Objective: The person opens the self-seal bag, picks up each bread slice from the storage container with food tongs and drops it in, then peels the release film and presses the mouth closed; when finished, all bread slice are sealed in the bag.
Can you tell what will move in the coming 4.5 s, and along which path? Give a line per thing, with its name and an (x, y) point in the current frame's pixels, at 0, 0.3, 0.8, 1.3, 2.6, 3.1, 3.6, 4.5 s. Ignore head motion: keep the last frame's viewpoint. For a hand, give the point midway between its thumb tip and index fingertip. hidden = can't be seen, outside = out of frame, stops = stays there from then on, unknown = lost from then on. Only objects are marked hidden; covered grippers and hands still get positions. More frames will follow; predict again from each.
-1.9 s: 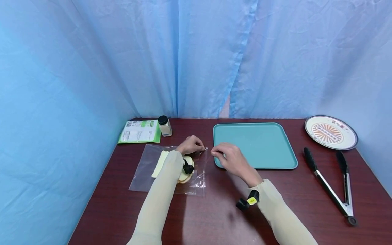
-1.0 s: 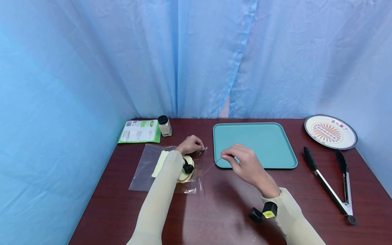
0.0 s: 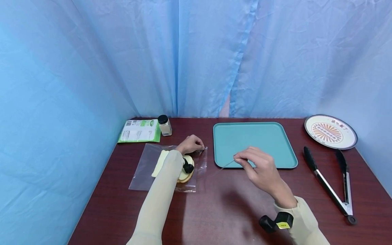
thin clear release film strip: (214, 172) (218, 171) (239, 169) (259, 177) (275, 186) stops
right hand: (237, 159) (244, 159) (259, 157) (284, 159) (300, 175) (300, 172) (263, 173) (201, 195)

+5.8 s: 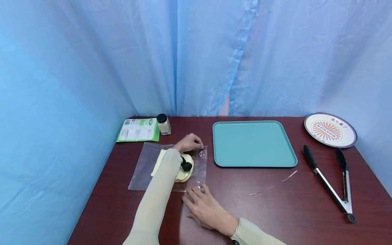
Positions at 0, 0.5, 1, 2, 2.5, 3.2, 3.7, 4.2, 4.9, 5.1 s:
clear self-seal bag with bread slices: (168, 167) (170, 175) (170, 183) (176, 187) (176, 187) (176, 187) (176, 184) (176, 161) (179, 158) (180, 157)
left hand: (206, 147) (200, 146) (186, 147) (164, 153) (161, 153) (162, 160) (160, 158) (151, 145) (144, 145) (147, 145)
right hand: (188, 204) (194, 203) (201, 196) (200, 172) (202, 163) (202, 162) (200, 158) (201, 142) (205, 141) (207, 141)

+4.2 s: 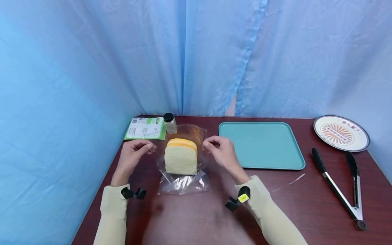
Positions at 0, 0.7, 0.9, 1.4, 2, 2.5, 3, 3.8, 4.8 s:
clear self-seal bag with bread slices: (182, 161) (184, 157) (186, 157) (188, 160) (187, 159) (183, 172) (171, 206) (182, 185) (182, 185)
left hand: (157, 144) (151, 144) (154, 143) (156, 144) (154, 145) (145, 159) (135, 174) (168, 155) (169, 151)
right hand: (207, 142) (211, 141) (213, 141) (217, 142) (216, 142) (216, 155) (207, 177) (210, 158) (209, 152)

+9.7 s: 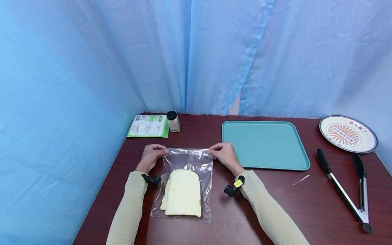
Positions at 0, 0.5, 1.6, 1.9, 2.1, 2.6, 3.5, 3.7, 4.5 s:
left hand: (172, 149) (171, 148) (174, 151) (175, 150) (178, 150) (183, 153) (182, 153) (179, 154) (171, 154)
right hand: (210, 151) (212, 151) (214, 150) (212, 149) (208, 149) (200, 152) (203, 154) (205, 154) (214, 153)

